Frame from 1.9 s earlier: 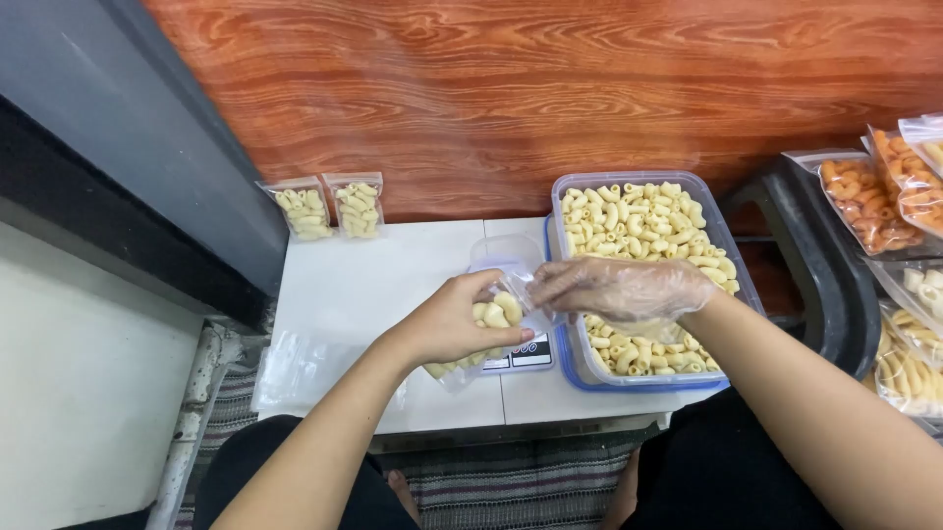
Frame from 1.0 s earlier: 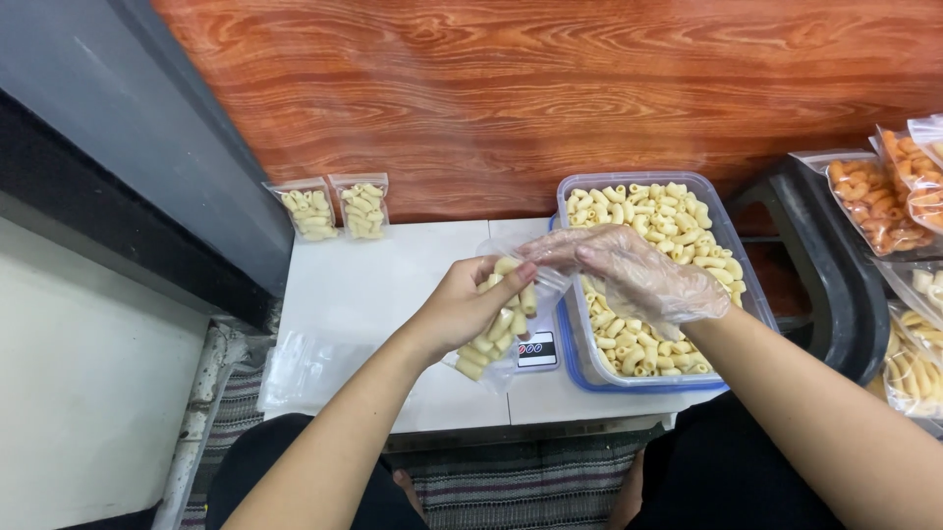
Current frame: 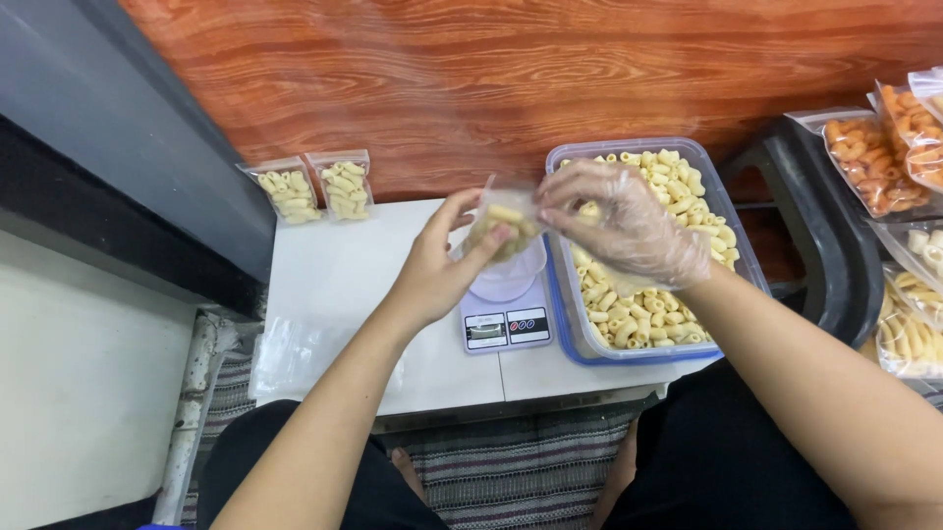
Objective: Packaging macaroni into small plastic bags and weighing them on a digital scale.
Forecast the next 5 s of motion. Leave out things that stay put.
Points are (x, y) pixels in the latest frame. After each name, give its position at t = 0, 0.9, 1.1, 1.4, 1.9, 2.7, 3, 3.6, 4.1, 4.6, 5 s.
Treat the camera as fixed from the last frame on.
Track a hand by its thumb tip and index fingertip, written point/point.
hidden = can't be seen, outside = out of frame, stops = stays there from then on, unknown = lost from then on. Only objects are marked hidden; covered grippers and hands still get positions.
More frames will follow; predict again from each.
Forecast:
small zip bag filled with macaroni: (504, 228) (506, 260) (507, 260) (507, 260) (510, 260) (504, 251) (497, 254) (492, 275) (492, 265) (480, 283) (479, 295)
left hand: (506, 228)/(486, 193) (451, 228)/(446, 206) (456, 227)/(442, 204) (456, 229)/(434, 201) (490, 272)/(485, 244) (540, 240)/(529, 219) (528, 243)/(518, 225) (530, 253)/(522, 247) (520, 258)/(519, 260) (504, 230)/(508, 253) (500, 237)/(499, 248)
right hand: (537, 220)/(533, 216) (546, 268)/(531, 266) (558, 251)/(543, 249) (563, 248)/(546, 243) (545, 284)/(521, 266) (533, 198)/(534, 186) (541, 230)/(543, 226) (542, 249)/(515, 242) (530, 254)/(519, 253) (536, 257)/(543, 273) (522, 257)/(537, 284)

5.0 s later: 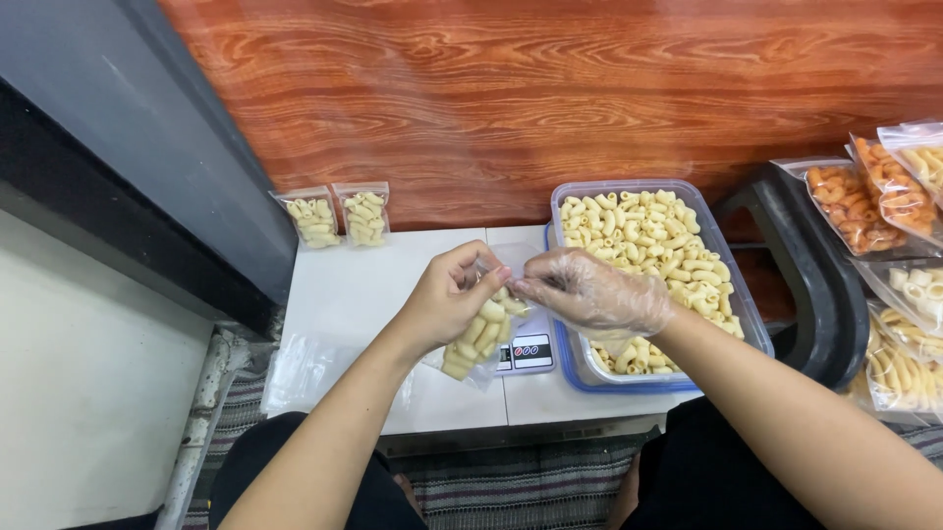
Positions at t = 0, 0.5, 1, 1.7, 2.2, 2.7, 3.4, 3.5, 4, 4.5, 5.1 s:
small zip bag filled with macaroni: (485, 324) (504, 339) (502, 355) (514, 295) (510, 291) (490, 243) (492, 251) (490, 253) (481, 252) (463, 234) (452, 229)
left hand: (506, 271)/(505, 281) (498, 291)/(509, 293) (509, 301)/(518, 299) (540, 321)/(515, 278) (515, 335)/(506, 275) (502, 246)/(482, 231) (459, 226)/(471, 273) (454, 223)/(467, 268) (462, 228)/(463, 255) (504, 259)/(481, 253) (486, 240)/(467, 243)
right hand: (526, 290)/(540, 315) (544, 298)/(547, 305) (536, 313)/(543, 324) (522, 242)/(543, 274) (506, 258)/(530, 270) (567, 177)/(555, 229) (516, 241)/(522, 264) (505, 264)/(517, 307) (505, 264)/(525, 290) (501, 274)/(512, 292) (495, 286)/(513, 319)

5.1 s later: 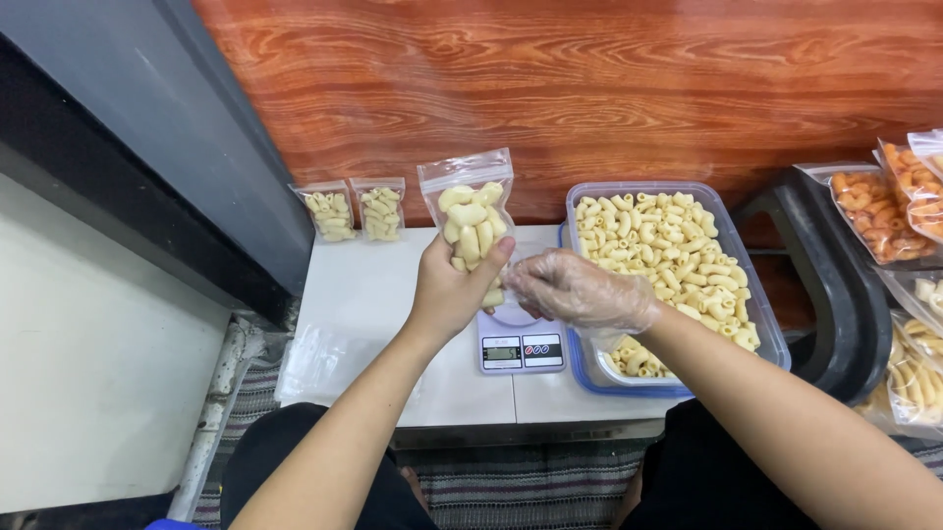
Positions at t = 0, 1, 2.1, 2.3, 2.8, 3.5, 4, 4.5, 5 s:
small zip bag filled with macaroni: (471, 224) (509, 249) (516, 252) (517, 249) (528, 245) (513, 254) (514, 253) (505, 258) (503, 245)
left hand: (506, 236)/(486, 239) (550, 296)/(517, 257) (490, 236)/(496, 268) (480, 232)/(494, 271) (502, 255)/(506, 275) (485, 240)/(494, 279) (485, 246)/(501, 287) (469, 236)/(487, 269) (544, 277)/(517, 249)
right hand: (513, 283)/(530, 317) (546, 197)/(539, 242) (547, 208)/(550, 270) (552, 206)/(547, 258) (565, 198)/(551, 252) (549, 200)/(540, 237) (543, 199)/(532, 251) (537, 210)/(528, 247) (539, 209)/(536, 198)

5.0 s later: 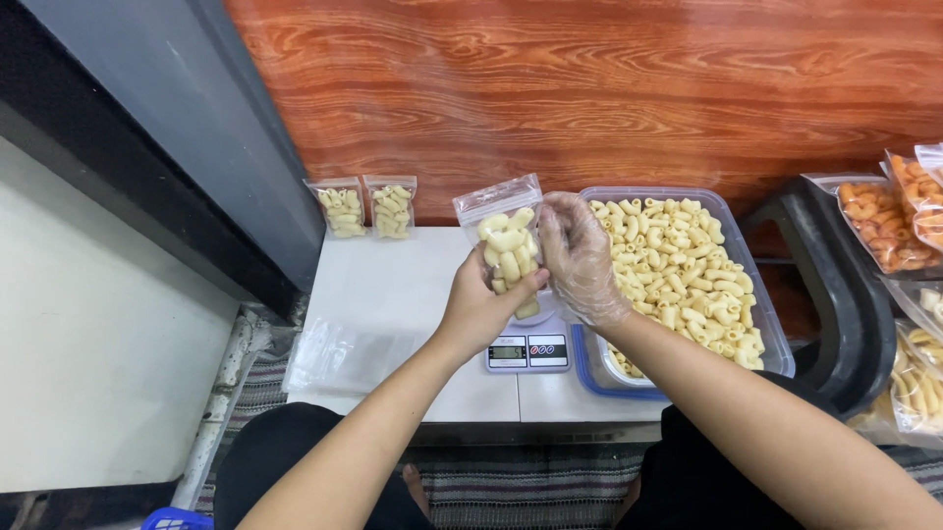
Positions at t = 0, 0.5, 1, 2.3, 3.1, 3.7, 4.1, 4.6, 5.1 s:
small zip bag filled with macaroni: (507, 246) (498, 280) (464, 186) (429, 208) stops
small clear zip bag: hidden hidden hidden hidden (366, 362) (409, 293) (500, 218) (545, 240) (564, 270)
left hand: (547, 277)/(520, 250) (496, 324)/(488, 293) (362, 269)/(345, 250) (367, 293)/(347, 260) (361, 288)/(341, 268) (383, 277)/(381, 288) (501, 241)/(489, 243) (592, 299)/(563, 277) (575, 302)/(552, 280)
right hand: (542, 212)/(539, 201) (514, 251)/(522, 259) (494, 168)/(492, 157) (443, 180)/(447, 169) (397, 392)/(388, 380) (457, 266)/(440, 269) (542, 251)/(534, 230) (576, 275)/(566, 246) (570, 280)/(559, 253)

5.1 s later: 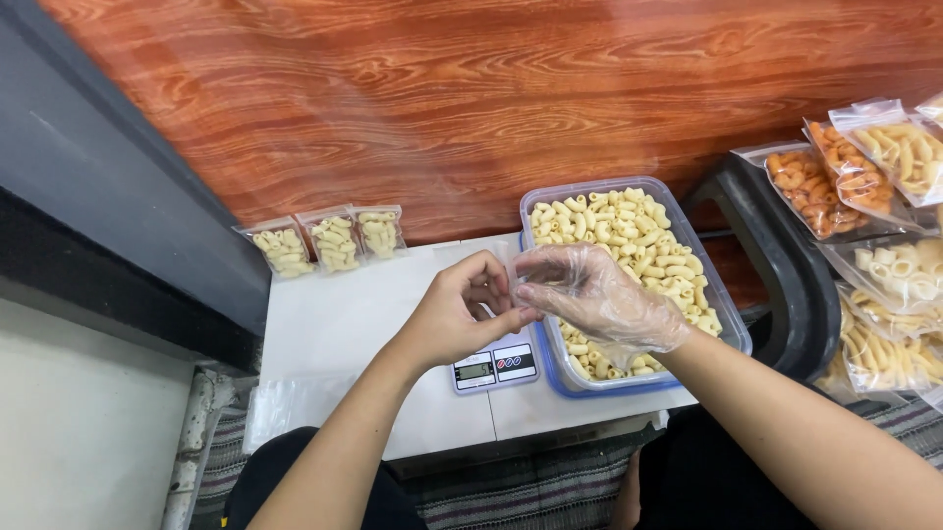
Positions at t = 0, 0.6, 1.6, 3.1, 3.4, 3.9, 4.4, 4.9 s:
small clear zip bag: (516, 283) (507, 287) (504, 286) (510, 309) (514, 303) (490, 287) (478, 318) (469, 331)
left hand: (530, 315)/(505, 295) (518, 315)/(499, 300) (510, 311)/(499, 304) (515, 335)/(523, 262) (518, 335)/(519, 262) (512, 312)/(495, 264) (504, 359)/(508, 304) (471, 386)/(492, 326)
right hand: (522, 293)/(509, 266) (508, 295)/(499, 271) (510, 297)/(502, 279) (506, 308)/(507, 312) (514, 308)/(511, 298) (506, 269)/(509, 253) (504, 349)/(494, 353) (530, 322)/(498, 327)

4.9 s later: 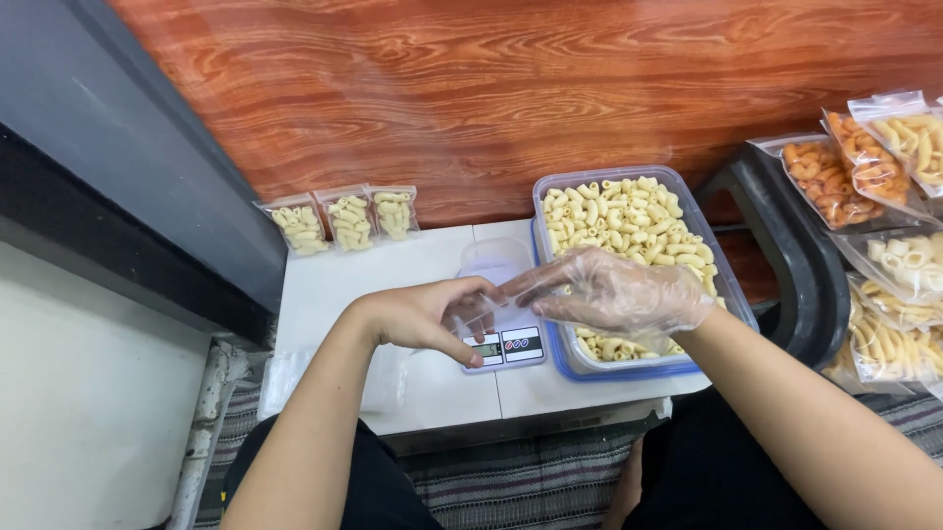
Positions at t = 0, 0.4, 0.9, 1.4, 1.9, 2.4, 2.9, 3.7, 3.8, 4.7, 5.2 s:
small clear zip bag: (479, 312) (495, 295) (502, 286) (483, 274) (471, 289) (500, 283) (548, 252) (570, 256) (567, 256) (564, 258) (586, 254)
handful of macaroni: hidden hidden hidden hidden hidden (569, 254) (595, 230) (573, 245) (572, 252) hidden hidden
left hand: (478, 366)/(500, 310) (527, 328)/(524, 283) (517, 319)/(515, 267) (512, 285)/(492, 261) (508, 248)/(492, 248) (542, 242)/(519, 244) (580, 255)/(551, 244) (594, 267)/(561, 254) (591, 264)/(559, 250) (565, 275)/(550, 244) (590, 275)/(572, 241)
right hand: (540, 303)/(508, 308) (531, 331)/(493, 325) (520, 322)/(492, 315) (597, 238)/(587, 206) (578, 294)/(563, 252) (579, 280)/(563, 251) (590, 250)/(584, 223) (587, 265)/(581, 254) (583, 291)/(588, 270) (601, 220)/(614, 228) (594, 208)/(596, 228)

